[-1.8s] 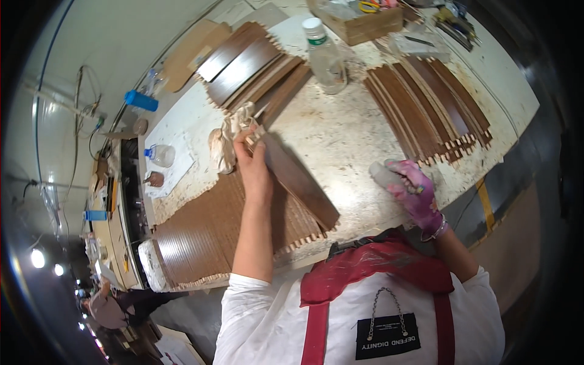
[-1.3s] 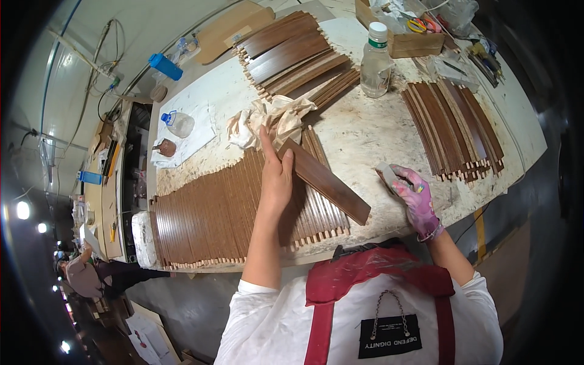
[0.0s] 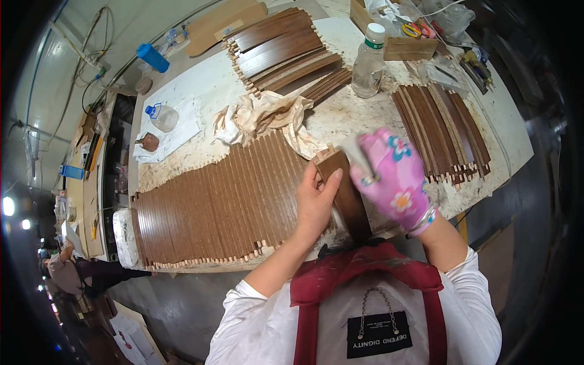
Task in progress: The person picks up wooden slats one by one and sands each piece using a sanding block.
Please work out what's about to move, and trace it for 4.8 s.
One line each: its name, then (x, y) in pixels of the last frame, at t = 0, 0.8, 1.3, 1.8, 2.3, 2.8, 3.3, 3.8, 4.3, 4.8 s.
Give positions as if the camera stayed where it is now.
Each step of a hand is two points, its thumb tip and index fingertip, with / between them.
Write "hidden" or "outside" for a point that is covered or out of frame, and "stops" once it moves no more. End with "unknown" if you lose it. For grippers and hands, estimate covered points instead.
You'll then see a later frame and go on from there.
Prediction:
grey sanding block: (357, 157) (331, 167) (391, 144) (393, 183) (360, 196) (409, 173) (395, 171) (386, 183) (468, 189) (462, 199)
brown wooden slat with dowels: (345, 194) (327, 207) (330, 185) (317, 144) (315, 147) (324, 133) (318, 133) (322, 138) (405, 159) (405, 134)
left hand: (337, 172)/(331, 154) (320, 145)/(344, 142) (340, 183)/(331, 168) (306, 110)/(317, 111) (306, 115)/(316, 113) (300, 102)/(311, 104) (296, 103)/(302, 100) (302, 107)/(307, 106) (412, 126)/(406, 124) (407, 120)/(394, 108)
right hand: (359, 168)/(364, 142) (339, 184)/(336, 150) (399, 143)/(396, 131) (397, 199)/(401, 172) (380, 203)/(364, 195) (413, 190)/(417, 165) (401, 192)/(399, 168) (401, 193)/(392, 180) (466, 199)/(475, 184) (457, 208)/(466, 194)

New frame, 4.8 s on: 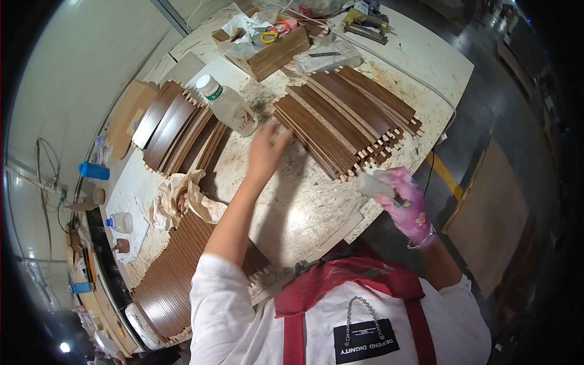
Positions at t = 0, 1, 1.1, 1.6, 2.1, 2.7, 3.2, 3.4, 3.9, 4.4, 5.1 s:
grey sanding block: (375, 186) (296, 211) (292, 210) (262, 195) (215, 234) (253, 204) (261, 184) (222, 215) (219, 188) (279, 180) (241, 262)
brown wooden slat with dowels: hidden (234, 232) (229, 233) (222, 253) (221, 267) (236, 248) (210, 255) (213, 255) (194, 261) (230, 242) (200, 225)
crumpled stained cream rag: (181, 198) (164, 201) stops
left hand: (286, 136)/(273, 130) (212, 193)/(198, 193) (207, 191)/(197, 192) (224, 218)/(219, 208) (236, 221)/(230, 207) (247, 221)/(244, 220) (217, 215)/(228, 214) (228, 215)/(237, 215) (217, 216)/(224, 223) (236, 212)/(246, 206) (202, 191)/(210, 181)
right hand: (374, 198)/(378, 179) (302, 215)/(296, 201) (301, 214)/(295, 200) (266, 204)/(260, 186) (223, 243)/(212, 220) (249, 211)/(248, 189) (267, 193)/(263, 171) (233, 223)/(221, 199) (226, 199)/(219, 178) (287, 189)/(283, 168) (262, 258)/(242, 260)

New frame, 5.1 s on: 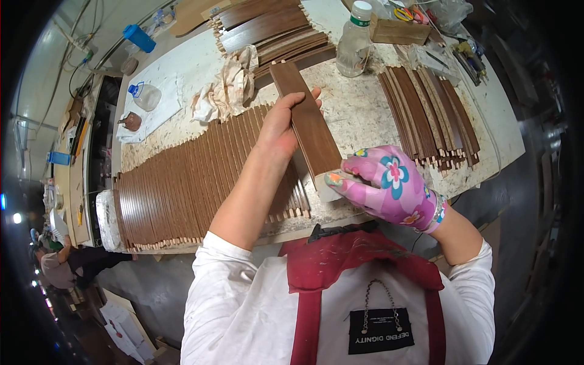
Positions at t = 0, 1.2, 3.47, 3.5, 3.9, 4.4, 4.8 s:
grey sanding block: (332, 185) (332, 178) (324, 138) (323, 137) (366, 117) (305, 134) (346, 102)
brown wooden slat with dowels: (308, 120) (305, 114) (384, 120) stops
brown wooden slat with dowels: (293, 169) (293, 169) (332, 179) (331, 179) (318, 168) (307, 177) (308, 164)
left hand: (297, 94)/(305, 91) (290, 80)/(295, 80) (333, 157)/(327, 143) (333, 157)/(328, 142) (305, 139)/(317, 142) (290, 127)/(311, 128) (310, 142)/(318, 151)
right hand: (356, 192)/(341, 184) (355, 185)/(337, 173) (331, 151)/(333, 117) (328, 150)/(329, 116) (366, 126)/(369, 101) (315, 152)/(311, 111) (346, 112)/(347, 91)

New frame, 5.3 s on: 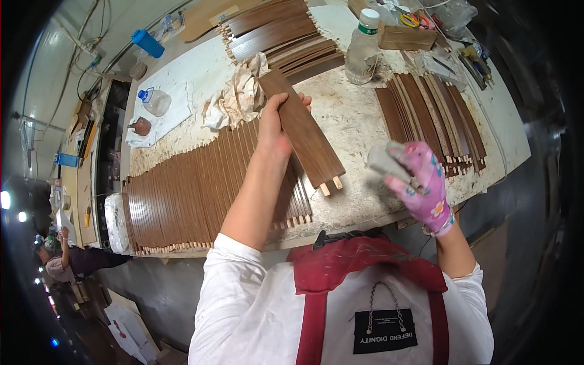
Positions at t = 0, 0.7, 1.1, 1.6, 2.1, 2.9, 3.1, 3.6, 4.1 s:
grey sanding block: (387, 164) (379, 175) (394, 170) (339, 199) (430, 177) (372, 195) (378, 189) (408, 128) (389, 91)
brown wooden slat with dowels: (303, 130) (301, 135) (305, 130) (318, 134) (360, 161) (393, 134) (393, 134) (393, 134) (397, 128)
brown wooden slat with dowels: (297, 172) (297, 172) (297, 172) (297, 172) (297, 172) (291, 167) (297, 160) (335, 174) (383, 191)
left hand: (286, 95)/(299, 94) (273, 94)/(296, 98) (285, 89)/(293, 88) (301, 98)/(308, 96) (358, 123)/(359, 125) (280, 125)/(264, 109) (274, 108)/(267, 99) (324, 129)/(319, 120) (404, 181)/(402, 159)
right hand: (392, 174)/(396, 147) (390, 186)/(385, 171) (396, 190)/(400, 161) (357, 204)/(344, 198) (429, 189)/(433, 170) (376, 209)/(373, 185) (378, 204)/(376, 181) (408, 135)/(411, 119) (393, 97)/(392, 85)

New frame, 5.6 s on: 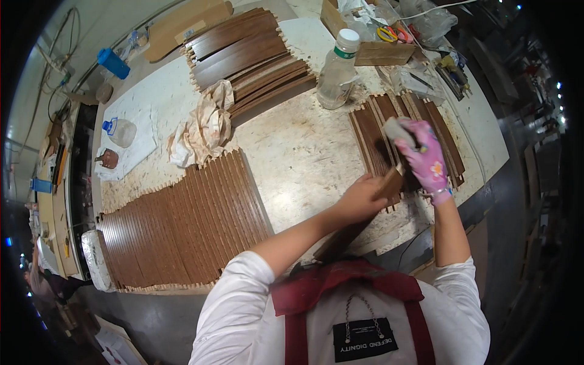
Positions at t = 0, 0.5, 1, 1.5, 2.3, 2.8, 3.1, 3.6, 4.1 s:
grey sanding block: (399, 133) (346, 173) (383, 163) (313, 178) (350, 223) (355, 221) (372, 213) (322, 239) (424, 197)
brown wooden slat with dowels: (360, 216) (330, 209) (309, 228) (309, 236) (287, 178) (280, 181) (292, 168) (288, 169) (352, 184)
left hand: (382, 202)/(381, 182) (338, 181)/(332, 161) (293, 167)/(312, 179) (298, 176)/(314, 190) (277, 143)/(286, 139) (259, 144)/(278, 143) (258, 131)/(277, 132) (269, 131)/(272, 127) (349, 150)/(345, 149)
right hand: (400, 143)/(403, 126) (350, 188)/(358, 156) (385, 174)/(389, 147) (321, 195)/(321, 161) (360, 240)/(359, 213) (368, 233)/(361, 222) (381, 232)/(380, 206) (338, 247)/(329, 242) (421, 210)/(425, 195)

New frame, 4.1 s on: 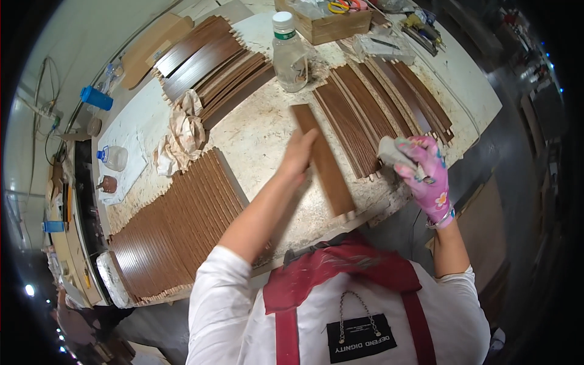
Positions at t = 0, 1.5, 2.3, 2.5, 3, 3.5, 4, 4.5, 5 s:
grey sanding block: (395, 154) (261, 158) (245, 180) (237, 161) (312, 128) (275, 221) (318, 168) (311, 187) (281, 214)
brown wooden slat with dowels: (324, 160) (343, 130) stops
brown wooden slat with dowels: (237, 189) (264, 200) (252, 212) (249, 214) (244, 179) (241, 162) (240, 165) (233, 152) (249, 153)
left hand: (313, 126)/(312, 127) (269, 183)/(260, 169) (223, 187)/(268, 188) (238, 185)/(264, 196) (234, 152)/(245, 149) (214, 128)/(226, 124) (196, 131)/(223, 134) (196, 119)/(212, 123) (218, 116)/(220, 117)
right hand: (396, 169)/(396, 152) (265, 173)/(262, 145) (255, 189)/(244, 159) (248, 176)/(239, 147) (319, 140)/(319, 118) (296, 225)/(277, 220) (330, 186)/(320, 163) (326, 203)/(316, 179) (299, 220)/(283, 217)

